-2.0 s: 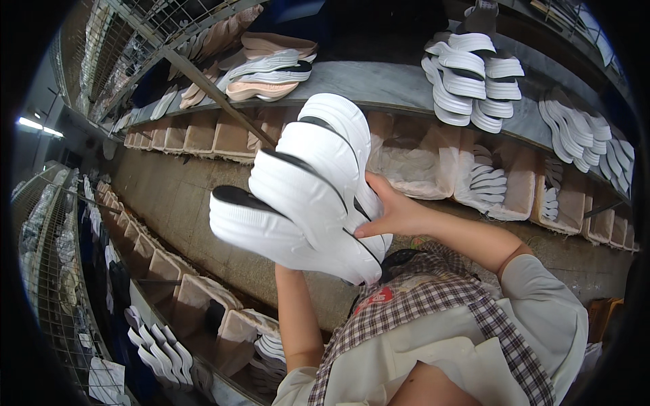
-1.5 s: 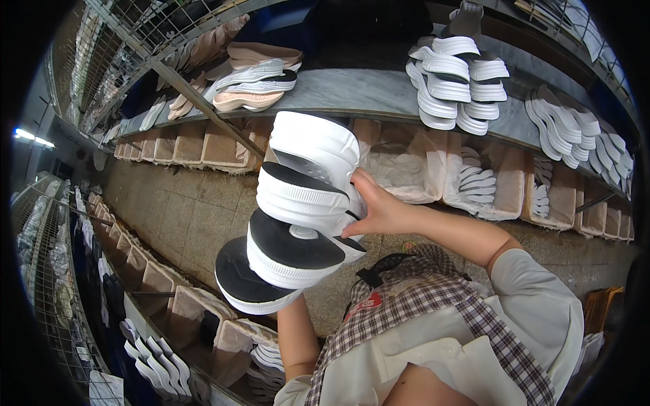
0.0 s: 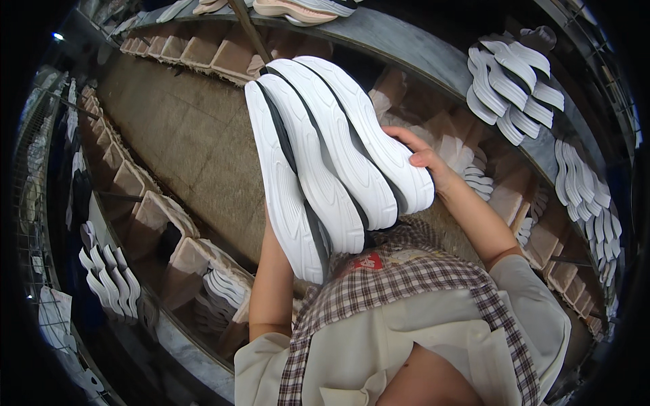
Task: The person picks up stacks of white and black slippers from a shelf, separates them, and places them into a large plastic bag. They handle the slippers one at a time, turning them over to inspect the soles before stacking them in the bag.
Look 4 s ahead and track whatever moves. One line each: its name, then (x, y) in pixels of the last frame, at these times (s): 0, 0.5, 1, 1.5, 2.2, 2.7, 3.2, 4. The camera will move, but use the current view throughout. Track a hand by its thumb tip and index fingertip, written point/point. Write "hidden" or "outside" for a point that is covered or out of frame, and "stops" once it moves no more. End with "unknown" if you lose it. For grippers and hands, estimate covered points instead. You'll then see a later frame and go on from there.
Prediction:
stack of white and black slipper soles: (330, 162) (320, 164) (317, 165) (317, 172) (314, 179) (262, 187) (269, 177) (261, 196)
left hand: (289, 170)/(308, 159) (284, 170)/(304, 158) (286, 168)/(306, 157) (289, 178)/(311, 167) (289, 183)/(312, 171) (277, 185)/(309, 169) (267, 177)/(301, 160) (269, 179)/(303, 161)
right hand: (413, 159)/(374, 131) (406, 169)/(368, 134) (399, 165)/(362, 129) (394, 165)/(360, 129) (382, 153)/(347, 139) (367, 201)/(305, 201) (348, 215)/(332, 187) (384, 192)/(337, 125)

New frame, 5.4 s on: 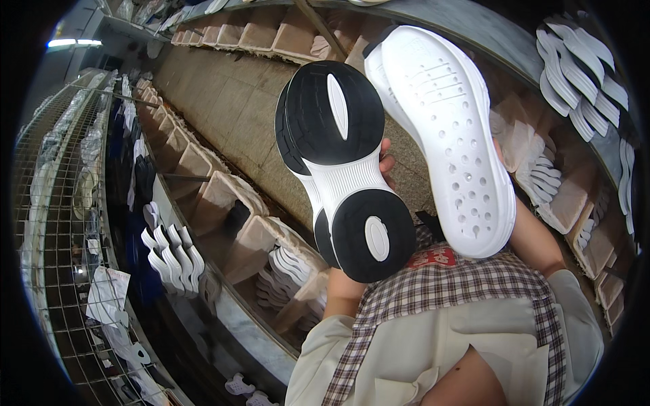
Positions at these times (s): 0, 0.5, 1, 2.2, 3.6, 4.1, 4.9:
stack of white and black slipper soles: (350, 173) (345, 173) (378, 163) (394, 170) (491, 172) (512, 185) (510, 230)
single white and black slipper sole: (614, 90) (614, 90) (614, 90) (614, 90) (614, 90) (614, 90) (575, 189)
left hand: (336, 155)/(377, 136) (327, 158)/(379, 142) (348, 140)/(383, 125) (387, 172)/(395, 158) (489, 143)/(493, 139) (592, 131)/(608, 87) (529, 246)/(571, 237)
right hand: (480, 142)/(445, 133) (483, 139)/(448, 134) (482, 143)/(442, 134) (454, 154)/(424, 150) (505, 167)/(490, 152) (521, 181)/(502, 169) (535, 201)/(511, 183)

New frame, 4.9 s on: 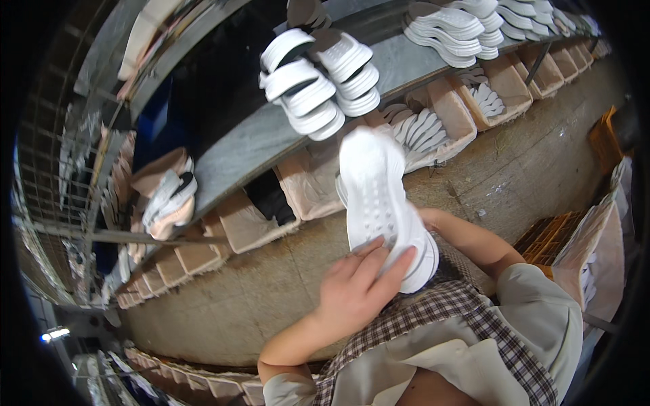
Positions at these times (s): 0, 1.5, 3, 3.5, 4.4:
stack of white and black slipper soles: (408, 244) (359, 168) stops
single white and black slipper sole: (376, 198) (362, 181) hidden hidden hidden
stack of white and black slipper soles: (300, 86) (300, 86) (300, 86) (317, 101) (371, 228)
left hand: (391, 282)/(401, 246) (379, 201)/(370, 202) (299, 128)/(315, 131) (320, 144)/(337, 138) (348, 216)/(352, 215)
right hand: (402, 201)/(378, 213) (372, 180)/(355, 163) (296, 28)/(300, 36) (288, 57)/(285, 71) (388, 239)/(395, 210)

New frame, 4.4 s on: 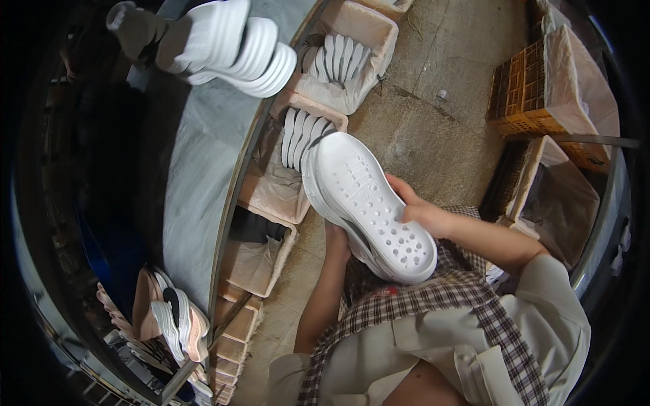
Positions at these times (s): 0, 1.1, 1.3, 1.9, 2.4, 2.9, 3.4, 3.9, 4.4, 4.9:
stack of white and black slipper soles: (366, 208) (256, 155) (258, 154) (263, 149) (264, 149) (267, 147) (264, 152) stops
stack of white and black slipper soles: (137, 32) (137, 32) (137, 32) (137, 32) (137, 32) (137, 32) (137, 32) (137, 32) (137, 32) (141, 47)
left hand: (332, 210)/(334, 201) (260, 146)/(248, 131) (260, 147)/(248, 131) (263, 147)/(249, 135) (269, 159)/(261, 152) (265, 140)/(245, 134) (274, 154)/(264, 146) (343, 190)/(343, 166) (125, 84)/(131, 91) (134, 67)/(138, 68)
right hand: (398, 220)/(380, 178) (264, 169)/(275, 167) (266, 169)/(276, 165) (275, 167)/(281, 164) (306, 172)/(306, 166) (336, 170)/(338, 166) (326, 177)/(327, 164) (434, 221)/(435, 216) (458, 213)/(458, 210) (415, 203)/(417, 200)

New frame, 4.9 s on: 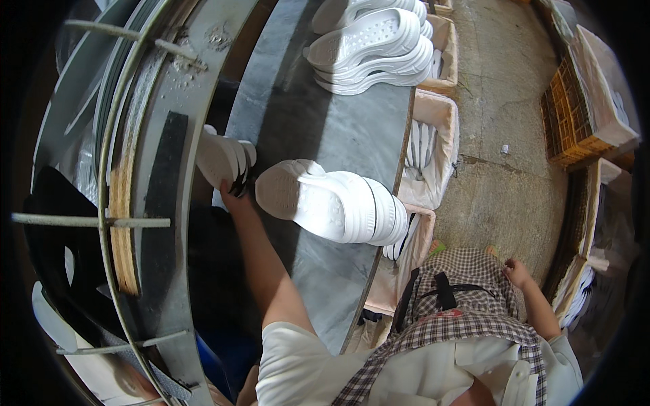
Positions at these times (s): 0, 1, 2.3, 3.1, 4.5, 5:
stack of white and black slipper soles: (224, 160) (350, 380) outside outside (457, 392) (458, 393)
left hand: (219, 178)/(222, 176) (340, 384)/(340, 365) (388, 392)/(387, 371) (395, 394)/(404, 376) (429, 371)/(447, 359) (431, 372)/(447, 360)
right hand: (506, 271)/(507, 266) (425, 309)/(416, 303) (454, 370)/(429, 361) (470, 394)/(454, 363) (479, 358)/(464, 368) (480, 359)/(463, 367)

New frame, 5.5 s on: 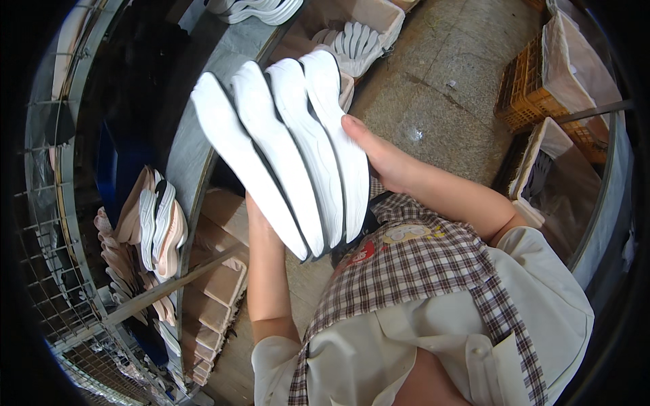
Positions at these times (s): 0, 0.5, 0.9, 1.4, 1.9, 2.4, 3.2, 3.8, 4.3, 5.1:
stack of white and black slipper soles: (292, 152) (263, 139) (252, 134) (243, 135) (243, 141) (262, 135) (291, 143) (280, 145) (275, 149) (234, 178)
right hand: (341, 118)/(328, 119) (339, 133)/(326, 102) (336, 160)/(326, 109) (330, 189)/(322, 118) (329, 198)/(319, 123) (336, 171)/(328, 105) (335, 86)/(316, 80) (357, 134)/(328, 103) (364, 159)/(338, 120) (264, 176)/(235, 162)

